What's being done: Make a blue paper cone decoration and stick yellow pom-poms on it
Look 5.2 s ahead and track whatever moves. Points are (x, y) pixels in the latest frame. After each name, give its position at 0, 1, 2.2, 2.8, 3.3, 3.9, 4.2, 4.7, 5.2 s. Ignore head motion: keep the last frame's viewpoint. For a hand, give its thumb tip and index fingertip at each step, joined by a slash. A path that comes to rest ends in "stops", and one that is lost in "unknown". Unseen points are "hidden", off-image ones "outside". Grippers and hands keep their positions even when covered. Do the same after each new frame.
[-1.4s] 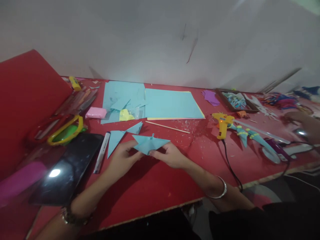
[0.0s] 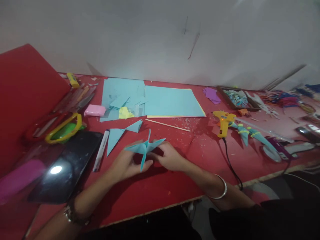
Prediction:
light blue folded paper piece: (146, 148) (147, 154) (153, 149) (152, 148) (147, 142) (149, 146) (151, 149) (153, 146) (153, 149)
left hand: (151, 157)/(152, 155) (152, 158)/(148, 164) (148, 147)/(141, 161) (151, 150)/(141, 164) (146, 144)/(136, 164) (144, 144)/(135, 170) (148, 148)/(139, 168) (149, 150)/(139, 166) (149, 149)/(140, 171)
right hand: (147, 153)/(141, 152) (154, 144)/(152, 149) (153, 143)/(163, 150) (152, 143)/(161, 152) (150, 160)/(153, 130) (153, 155)/(146, 146) (152, 149)/(147, 151) (152, 147)/(153, 143) (151, 148)/(151, 145)

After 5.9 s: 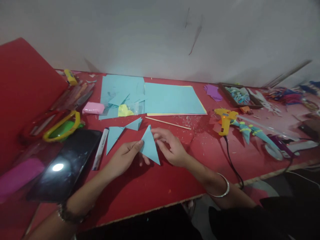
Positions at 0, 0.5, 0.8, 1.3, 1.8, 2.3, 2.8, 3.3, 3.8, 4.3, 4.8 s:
left hand: (148, 140)/(147, 160) (147, 146)/(152, 162) (149, 148)/(153, 166) (153, 149)/(151, 168) (150, 146)/(149, 160) (148, 146)/(147, 160) (152, 151)/(147, 163) (150, 147)/(147, 160) (151, 149)/(145, 163) (151, 149)/(145, 165) (146, 155)/(144, 166)
right hand: (158, 142)/(147, 133) (153, 147)/(151, 150) (152, 143)/(156, 147) (151, 146)/(160, 146) (152, 144)/(158, 141) (150, 145)/(152, 137) (151, 147)/(153, 143) (152, 146)/(152, 138) (154, 149)/(158, 153) (161, 138)/(161, 143) (150, 151)/(159, 156)

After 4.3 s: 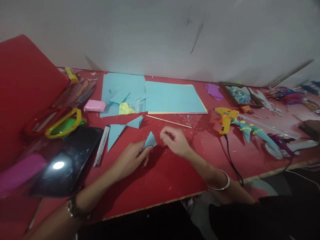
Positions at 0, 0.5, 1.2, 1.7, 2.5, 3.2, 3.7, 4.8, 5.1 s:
light blue folded paper piece: (150, 141) (147, 143) (153, 136) (150, 134) (137, 125) (141, 127) (148, 132) (153, 138) (152, 139)
thin wooden stick: (169, 121) (169, 121) (169, 121) (169, 121) (166, 127) (161, 128) (160, 136) (164, 141) (165, 142)
left hand: (151, 147)/(145, 163) (147, 152)/(144, 163) (146, 144)/(150, 159) (144, 138)/(147, 152) (132, 130)/(137, 138) (134, 132)/(139, 142) (142, 135)/(146, 145) (145, 141)/(140, 157) (146, 141)/(141, 158)
right hand: (162, 136)/(162, 140) (150, 148)/(159, 153) (155, 141)/(158, 149) (156, 140)/(154, 143) (172, 126)/(168, 129) (165, 128)/(156, 128) (156, 138)/(152, 137) (152, 145)/(154, 147) (151, 146)/(155, 148)

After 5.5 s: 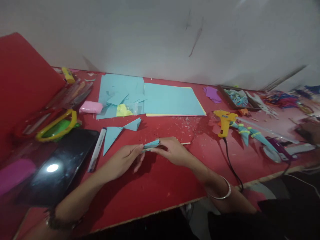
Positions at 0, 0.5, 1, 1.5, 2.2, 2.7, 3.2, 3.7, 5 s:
light blue folded paper piece: (153, 144) (153, 146) (153, 147) (154, 150) (156, 150) (154, 153) stops
thin wooden stick: (166, 147) (165, 149) (165, 150) (167, 152) (167, 154) (166, 155) (162, 154) (163, 157) (165, 155)
left hand: (144, 145)/(141, 165) (147, 153)/(138, 157) (147, 151)/(138, 166) (148, 148)/(138, 169) (149, 158)/(139, 162) (146, 151)/(133, 166) (144, 145)/(134, 162) (148, 157)/(141, 168) (147, 152)/(132, 169)
right hand: (149, 149)/(154, 152) (151, 153)/(154, 157) (150, 154)/(148, 154) (147, 156)/(152, 160) (150, 156)/(164, 166) (146, 159)/(151, 162) (146, 156)/(147, 157) (148, 163)/(146, 174) (147, 158)/(149, 159)

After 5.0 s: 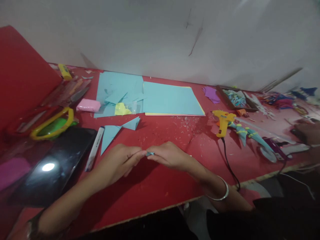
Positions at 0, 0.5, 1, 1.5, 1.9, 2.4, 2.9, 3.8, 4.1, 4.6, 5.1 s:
light blue folded paper piece: (150, 153) (145, 152) (143, 155) (141, 156) (148, 138) (156, 128) (158, 119) stops
thin wooden stick: (164, 155) (170, 150) (172, 147) (167, 149) (168, 135) (168, 128) (174, 117) (161, 132) (162, 135) (157, 138) (158, 138)
light blue folded paper piece: (132, 124) (132, 124) (132, 124) (132, 124) (132, 124) (136, 125) (135, 125) (141, 134) (143, 133) (147, 134) (148, 133)
left hand: (145, 152)/(131, 168) (146, 146)/(135, 169) (144, 149)/(132, 168) (141, 149)/(130, 173) (132, 139)/(128, 141) (130, 132)/(130, 126) (132, 131)/(129, 133) (137, 134)/(142, 126) (140, 134)/(144, 127) (142, 138)/(149, 131) (144, 136)/(147, 132)
right hand: (145, 158)/(148, 159) (148, 151)/(152, 153) (148, 155)/(147, 150) (144, 157)/(145, 152) (150, 141)/(151, 136) (158, 135)/(156, 113) (162, 116)/(156, 115) (147, 136)/(147, 136) (148, 136)/(147, 138) (148, 140)/(149, 146) (148, 138)/(150, 142)

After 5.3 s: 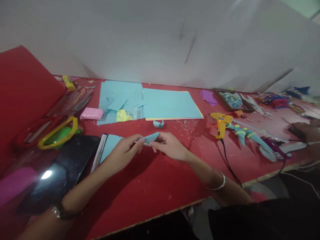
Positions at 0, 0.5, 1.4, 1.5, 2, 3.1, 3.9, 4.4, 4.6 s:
light blue folded paper piece: (150, 138) (150, 139) (150, 140) (149, 141) (148, 144) (151, 140) (150, 144) stops
left hand: (145, 140)/(142, 149) (144, 140)/(149, 143) (144, 141)/(148, 141) (143, 143)/(142, 145) (144, 140)/(139, 156) (136, 142)/(143, 140) (144, 149)/(136, 150) (144, 144)/(133, 158) (144, 141)/(136, 157)
right hand: (149, 144)/(151, 146) (147, 145)/(152, 152) (149, 143)/(146, 141) (148, 143)/(147, 143) (148, 146)/(145, 145) (150, 145)/(155, 153) (149, 148)/(154, 158) (149, 148)/(143, 147) (150, 146)/(142, 142)

